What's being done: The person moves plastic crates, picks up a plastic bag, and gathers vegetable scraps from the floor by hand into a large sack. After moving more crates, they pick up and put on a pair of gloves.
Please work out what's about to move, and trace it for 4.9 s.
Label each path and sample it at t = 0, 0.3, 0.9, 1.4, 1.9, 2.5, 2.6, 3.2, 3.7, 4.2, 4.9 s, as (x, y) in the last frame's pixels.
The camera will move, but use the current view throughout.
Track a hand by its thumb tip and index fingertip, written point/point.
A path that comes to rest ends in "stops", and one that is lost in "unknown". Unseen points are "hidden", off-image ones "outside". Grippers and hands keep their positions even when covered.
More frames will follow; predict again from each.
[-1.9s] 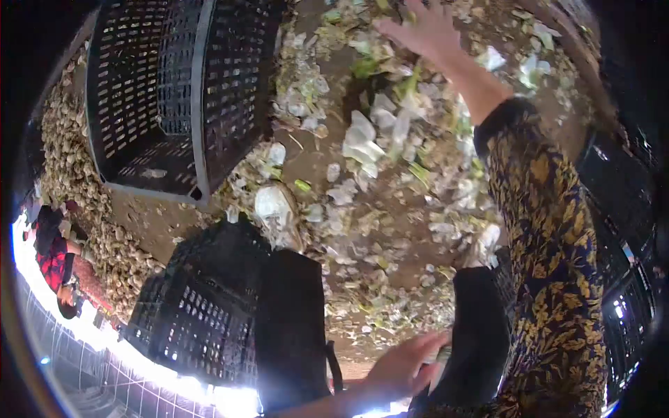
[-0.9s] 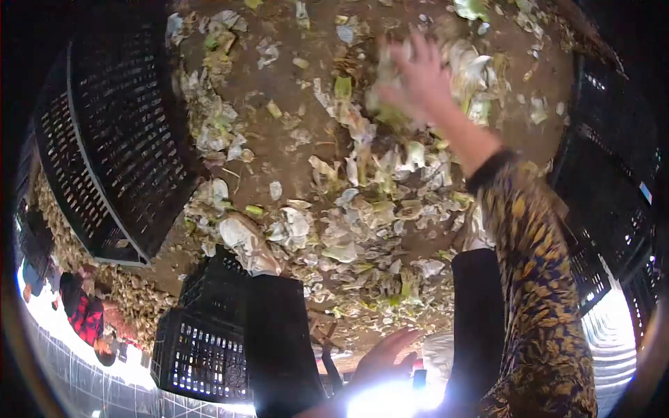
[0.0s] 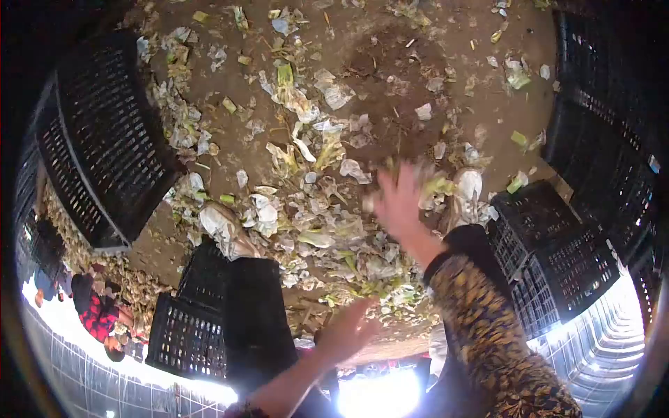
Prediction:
left hand: (377, 324)/(375, 302) (408, 351)/(403, 333) (405, 364)/(407, 349) (364, 382)/(360, 370) (389, 401)/(393, 384) (379, 394)/(383, 385) (381, 393)/(385, 383) (405, 379)/(408, 368) (411, 370)/(413, 357) (440, 366)/(441, 353) (415, 363)/(413, 355)
right hand: (379, 197)/(385, 171) (361, 272)/(362, 252) (346, 298)/(341, 282) (201, 261)/(184, 251) (330, 310)/(322, 293) (329, 313)/(324, 298) (280, 296)/(270, 284) (394, 313)/(401, 299) (416, 276)/(421, 261) (469, 246)/(482, 231) (394, 327)/(395, 318)

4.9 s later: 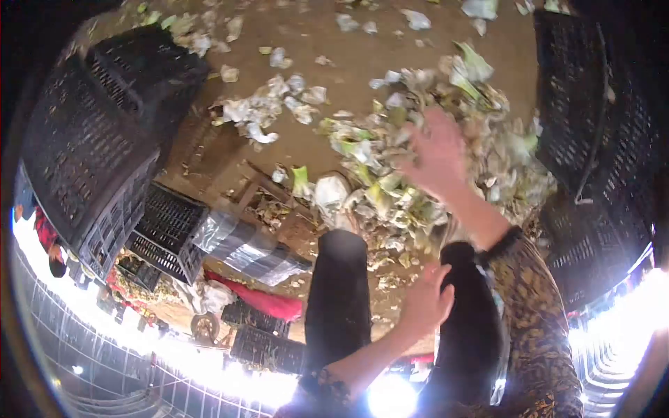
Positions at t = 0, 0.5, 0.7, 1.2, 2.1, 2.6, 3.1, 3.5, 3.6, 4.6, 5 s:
large bunch of vegetable scraps: hidden hidden hidden (480, 205) (484, 231) (504, 244) (555, 348) (532, 414) outside hidden hidden
white woven sack with blue stripe: hidden hidden hidden hidden (481, 332) (481, 332) (481, 332) (481, 332) (481, 332) (479, 329) (465, 330)
left hand: (450, 287)/(446, 266) (447, 311)/(444, 289) (451, 310)/(448, 290) (457, 311)/(459, 293) (480, 216)/(453, 199) (501, 239)/(491, 239) (557, 355)/(552, 343) (531, 417)/(533, 407) outside/(527, 412) (488, 366)/(490, 358) (479, 318)/(476, 305)
right hand: (406, 159)/(409, 127) (397, 190)/(393, 160) (462, 205)/(473, 184) (477, 171)/(493, 148) (518, 226)/(517, 222) (513, 253)/(505, 243) (553, 359)/(554, 346) outside/(529, 415) outside (502, 378)/(499, 378) (542, 287)/(549, 275)

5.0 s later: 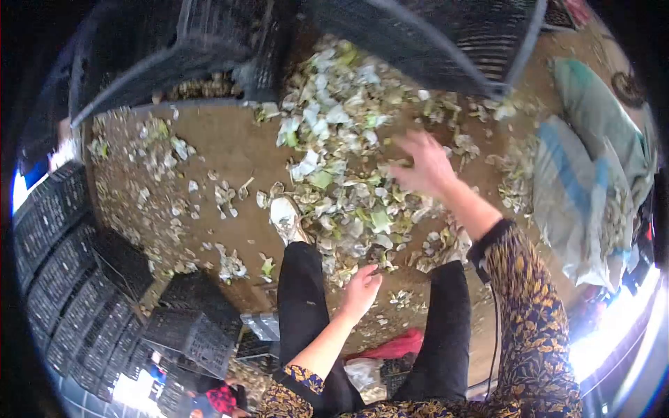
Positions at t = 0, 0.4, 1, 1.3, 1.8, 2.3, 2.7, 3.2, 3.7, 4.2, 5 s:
bunch of husks and green stalks: (340, 136) (336, 146) (376, 219) (388, 215) (396, 196) (522, 209) hidden (623, 227) hidden hidden hidden
small bunch of husks and green stalks: hidden hidden hidden hidden hidden hidden hidden (528, 246) (528, 246) (373, 248) (379, 260)
left hand: (378, 278)/(373, 268) (302, 149)/(283, 139) (376, 229)/(366, 210) (343, 197)/(314, 191) (387, 209)/(373, 217) (517, 217)/(510, 215) unknown
right hand: (393, 168)/(400, 137) (325, 88)/(334, 63) (385, 223)/(390, 204) (458, 201)/(471, 199) (391, 214)/(402, 216) (518, 226)/(525, 219) unknown

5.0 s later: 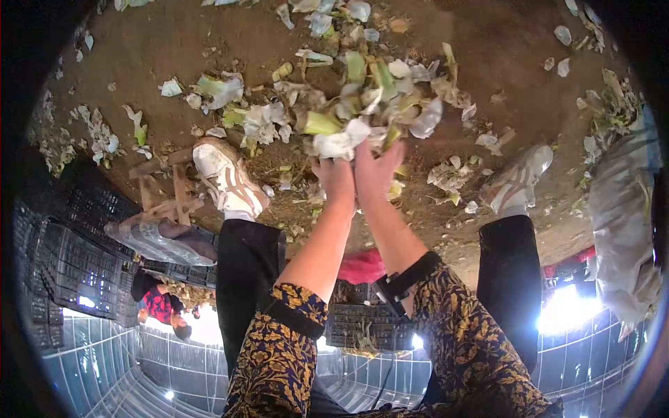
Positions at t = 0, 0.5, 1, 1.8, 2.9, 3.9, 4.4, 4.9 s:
white woven sack with blue stripe: (624, 225) (624, 225) (624, 225) (651, 225) hidden outside hidden hidden
small stool with taped gray seat: (162, 238) (162, 238) (162, 238) (162, 238) (162, 238) (162, 238) (191, 289) (244, 348)
left hand: (337, 142)/(320, 143) (631, 257)/(607, 208) unknown
right hand: (359, 132)/(397, 133) (645, 268)/(632, 222) unknown

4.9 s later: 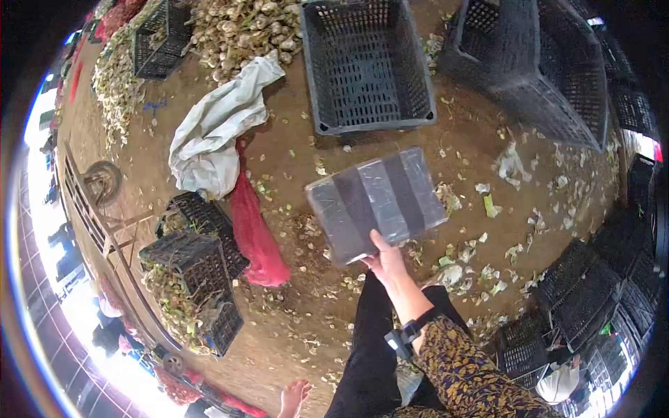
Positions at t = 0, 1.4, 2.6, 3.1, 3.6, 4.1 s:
small stool with taped gray seat: (376, 204) (327, 223) stops
black plastic crate: (549, 68) (573, 32) hidden outside outside outside
black plastic crate: (470, 42) (470, 42) (470, 42) (470, 42) (485, 91) (496, 72)
left hand: (301, 380)/(304, 380) (611, 96)/(600, 102) unknown
right hand: (374, 230)/(373, 227) (604, 98)/(598, 91) (592, 50)/(594, 65) unknown

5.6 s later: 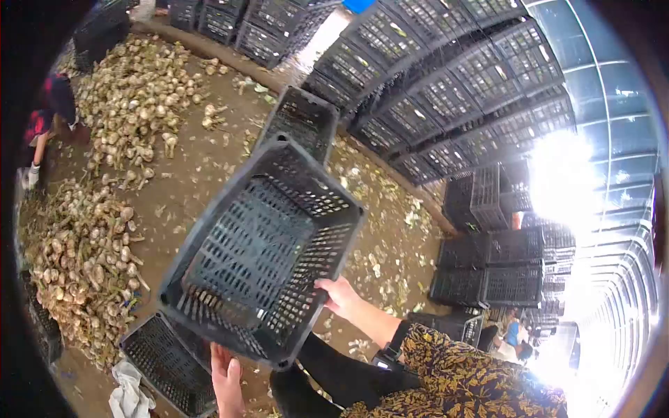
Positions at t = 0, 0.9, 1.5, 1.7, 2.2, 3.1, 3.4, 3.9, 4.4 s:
black plastic crate: (261, 251) (266, 294) (266, 294) (266, 294) (266, 294) (266, 294) (266, 294) hidden hidden
black plastic crate: (167, 366) (178, 391) (199, 381) (211, 364) stops
left hand: (231, 355)/(218, 345) outside outside outside outside outside outside outside outside
right hand: (315, 282)/(316, 272) (202, 391)/(207, 375) (218, 408)/(220, 406) (222, 401)/(232, 397) (264, 417)/outside outside outside outside outside

